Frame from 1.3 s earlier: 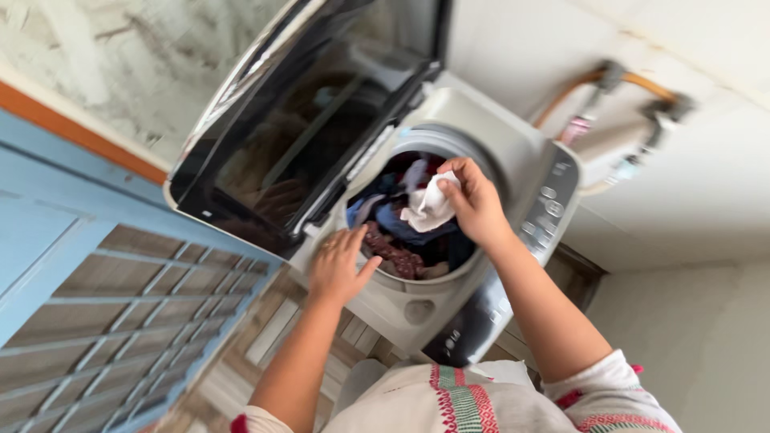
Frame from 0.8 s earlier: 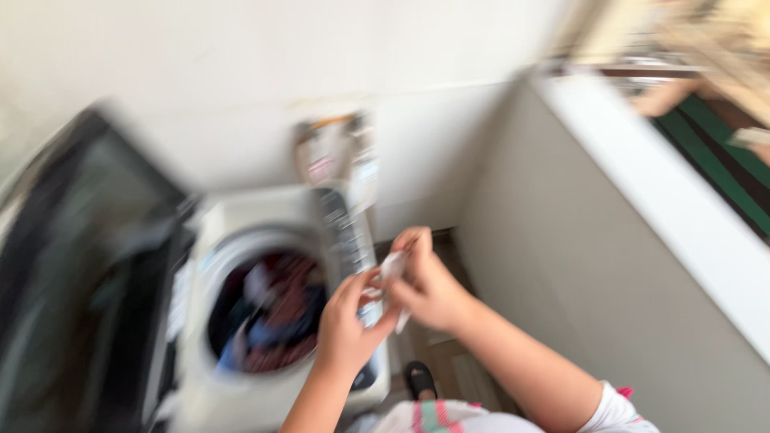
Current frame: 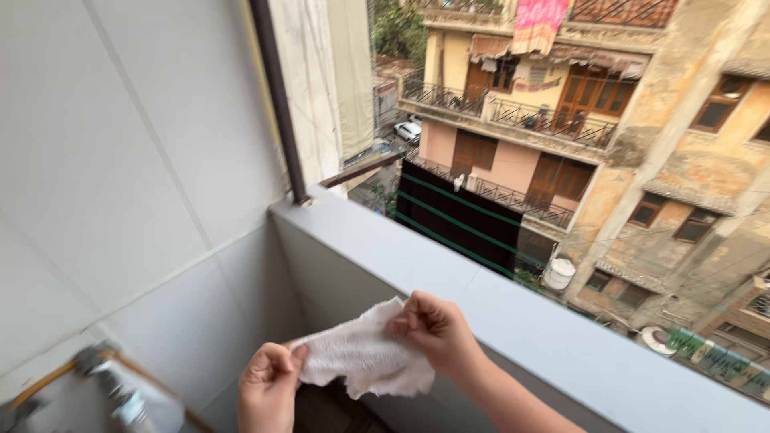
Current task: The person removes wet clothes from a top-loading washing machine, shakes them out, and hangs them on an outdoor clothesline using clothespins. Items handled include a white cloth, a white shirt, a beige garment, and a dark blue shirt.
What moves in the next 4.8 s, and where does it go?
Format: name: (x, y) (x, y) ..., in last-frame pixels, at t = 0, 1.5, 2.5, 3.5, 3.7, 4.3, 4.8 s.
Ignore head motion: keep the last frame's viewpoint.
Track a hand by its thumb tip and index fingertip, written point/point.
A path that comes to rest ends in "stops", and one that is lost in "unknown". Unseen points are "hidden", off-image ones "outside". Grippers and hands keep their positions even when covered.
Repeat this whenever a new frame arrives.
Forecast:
small white cloth: (365, 355) outside outside outside outside outside outside
left hand: (300, 352)/(291, 367) outside outside outside outside outside outside
right hand: (390, 324)/(417, 324) outside outside outside outside outside outside

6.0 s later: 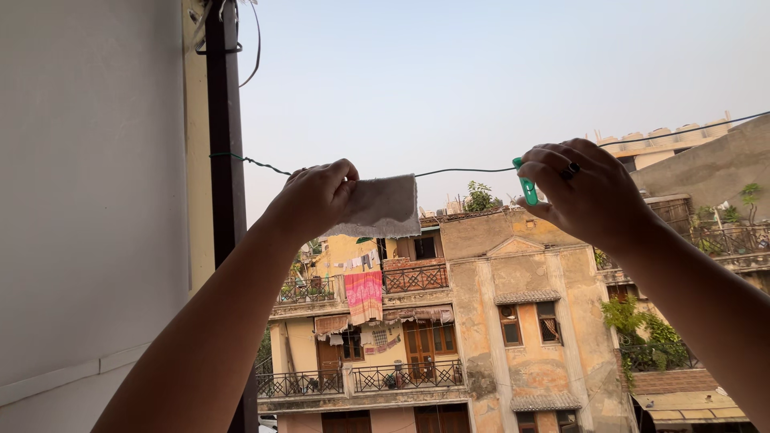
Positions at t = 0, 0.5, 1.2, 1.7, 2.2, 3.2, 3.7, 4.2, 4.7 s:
small white cloth: (379, 206) (379, 200) (378, 206) (286, 165) hidden hidden hidden hidden hidden
green clothespin: (526, 182) (520, 152) (355, 179) (285, 135) hidden hidden hidden hidden hidden
left hand: (352, 182)/(351, 185) (355, 176)/(354, 178) (345, 180)/(341, 153) (377, 273)/(385, 234) outside unknown
right hand: (517, 205)/(524, 170) (515, 170)/(513, 132) (361, 186)/(372, 153) (502, 256)/(516, 238) outside unknown

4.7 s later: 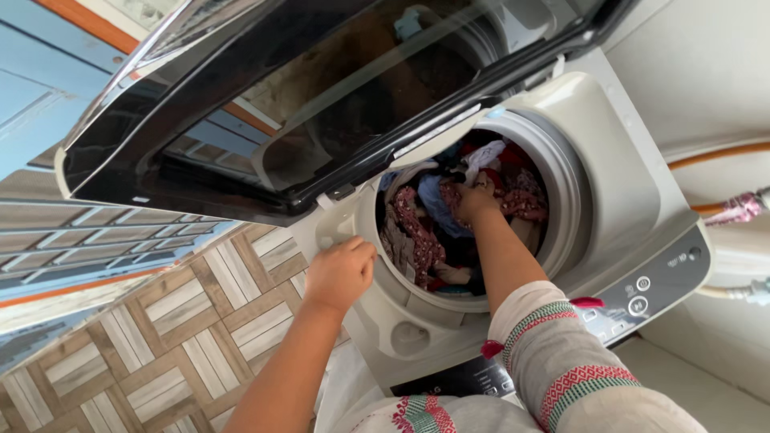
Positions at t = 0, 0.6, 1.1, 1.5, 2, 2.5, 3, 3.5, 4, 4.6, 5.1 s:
white sleeveless shirt: (484, 159) (487, 199) (581, 319) (574, 325) outside outside outside outside outside (203, 426) (220, 395)
left hand: (366, 258)/(370, 261) (367, 265)/(369, 270) (403, 278)/(402, 282) (423, 270)/(422, 276) (512, 380)/(532, 298) (505, 377)/(526, 363) (397, 315)/(390, 343) (260, 400)/(250, 361) outside/(283, 425) (174, 401)/(213, 388) (155, 368)/(150, 337)
right hand: (461, 214)/(457, 194) (473, 222)/(480, 220) (615, 335)/(600, 325) (589, 332)/(588, 329) outside outside outside outside outside outside/(259, 415) (321, 355)/(316, 345)

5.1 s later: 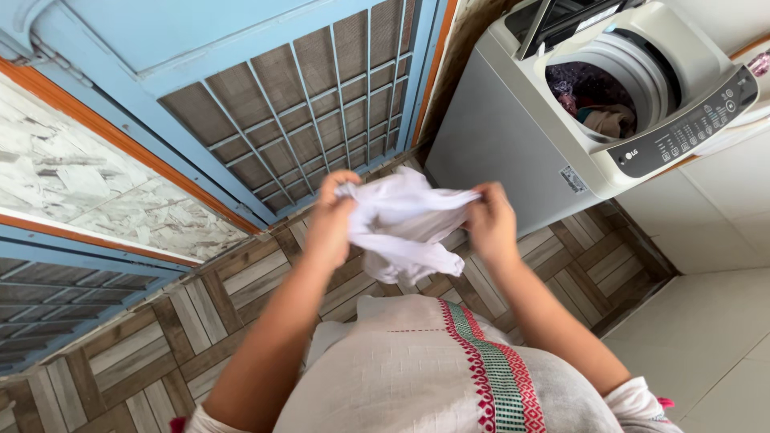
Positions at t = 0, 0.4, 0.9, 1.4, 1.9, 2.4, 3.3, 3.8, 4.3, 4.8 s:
white sleeveless shirt: (403, 223) (424, 195) (416, 136) (434, 169) (444, 191) (452, 161) (435, 171) (427, 200) (428, 202) (440, 165)
left hand: (357, 200)/(356, 175) (309, 172)/(320, 175) (274, 109)/(290, 99) (400, 190)/(386, 125) (378, 142)/(381, 128) (348, 84)/(359, 92) (331, 129)/(326, 116) (313, 171)/(316, 155) (295, 160)/(305, 157) (309, 203)/(319, 197)
right hand: (474, 204)/(471, 195) (546, 165)/(538, 169) (556, 164)/(556, 114) (492, 137)/(477, 115) (564, 155)/(571, 137) (552, 161)/(584, 156) (571, 147)/(554, 156) (563, 200)/(568, 188) (568, 217)/(560, 202) (561, 216)/(560, 192)

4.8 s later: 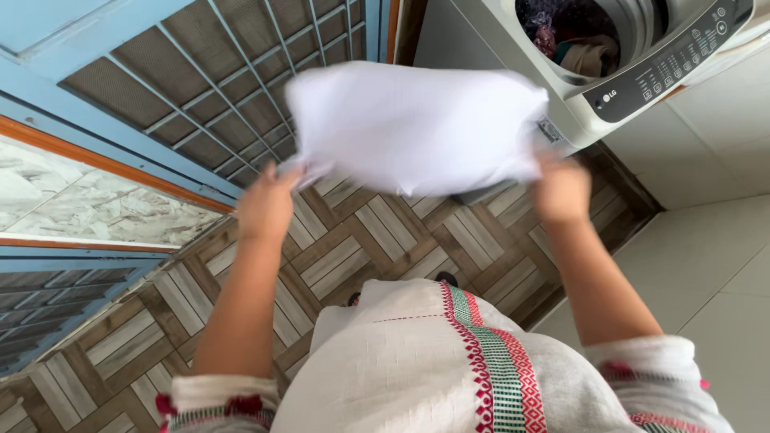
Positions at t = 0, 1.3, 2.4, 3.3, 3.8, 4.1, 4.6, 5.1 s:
white sleeveless shirt: (415, 130) (430, 167) (454, 129) (303, 233) (420, 242) (430, 231) (429, 191) (446, 174)
left hand: (282, 194)/(291, 185) (256, 97)/(264, 94) outside (121, 177)/(141, 176) (415, 213)/(434, 220) (358, 172)/(352, 175) (295, 126)/(295, 112) (319, 124)/(312, 114)
right hand: (553, 167)/(551, 141) (618, 129)/(624, 130) (441, 247)/(445, 243) (504, 187)/(492, 201) (417, 283)/(426, 243) (502, 261)/(499, 246) (601, 245)/(575, 219) (604, 205)/(614, 199)

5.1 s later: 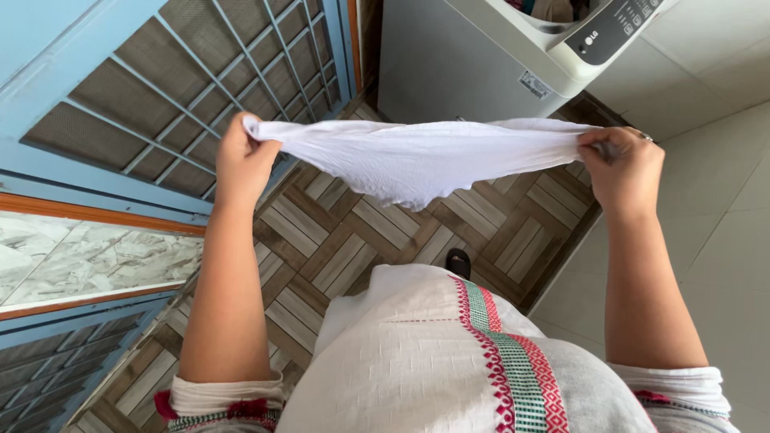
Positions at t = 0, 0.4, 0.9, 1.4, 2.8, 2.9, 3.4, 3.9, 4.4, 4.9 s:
white sleeveless shirt: (415, 156) (436, 177) (453, 183) (482, 171) (489, 212) (462, 259) (500, 276) (569, 175) (409, 151) (342, 130)
left hand: (278, 139)/(267, 131) (289, 155)/(278, 155) (320, 155)/(326, 146) (379, 204)/(391, 200) (377, 216)/(384, 219) (358, 260)/(361, 264) (490, 278)/(521, 207) (657, 175)/(669, 153) outside (272, 38)/(290, 18)
right hand: (579, 147)/(587, 139) (614, 152)/(630, 136) (629, 157)/(636, 150) (577, 222)/(573, 216) (562, 317)/(563, 309) (535, 332)/(533, 337) (544, 271)/(537, 259) (487, 252)/(495, 210) (451, 255)/(453, 205) (388, 233)/(385, 213)

